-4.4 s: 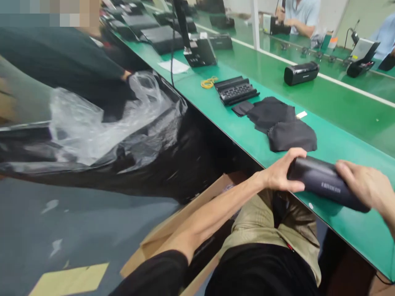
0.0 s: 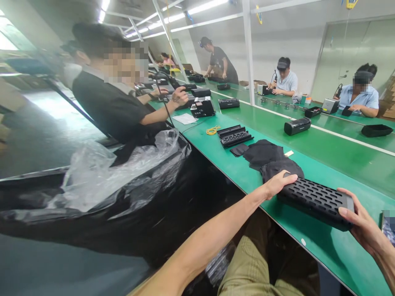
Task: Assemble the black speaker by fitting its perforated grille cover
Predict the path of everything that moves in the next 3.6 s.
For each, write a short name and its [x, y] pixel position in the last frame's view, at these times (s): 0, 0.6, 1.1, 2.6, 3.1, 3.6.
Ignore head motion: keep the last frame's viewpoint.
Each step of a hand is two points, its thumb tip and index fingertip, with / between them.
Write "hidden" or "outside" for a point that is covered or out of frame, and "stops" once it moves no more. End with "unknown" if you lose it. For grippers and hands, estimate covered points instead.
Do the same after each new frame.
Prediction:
black speaker: [316, 201] [316, 217] [311, 244] hidden [313, 199] [321, 201]
right hand: [339, 204]/[338, 189] [344, 201]/[337, 194] [332, 239]/[330, 221] unknown

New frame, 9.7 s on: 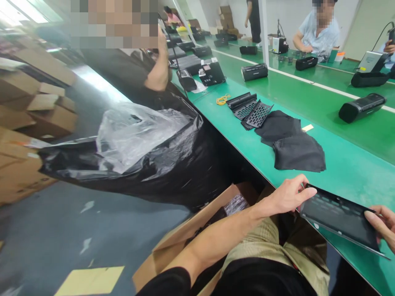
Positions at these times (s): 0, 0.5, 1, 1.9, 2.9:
black perforated grille cover: [338, 220] [333, 225] [333, 227] [331, 225] [332, 223]
black fabric piece: [339, 220] [334, 226] [333, 228] [333, 227] [333, 225]
left hand: [316, 194]/[308, 192] [309, 204]/[305, 196] [307, 202]/[305, 198] [307, 207]/[306, 196] [309, 203]/[306, 192]
right hand: [363, 213]/[364, 217] [358, 223]/[358, 224] [360, 222]/[359, 225] [360, 222]/[359, 225] [368, 219]/[357, 224]

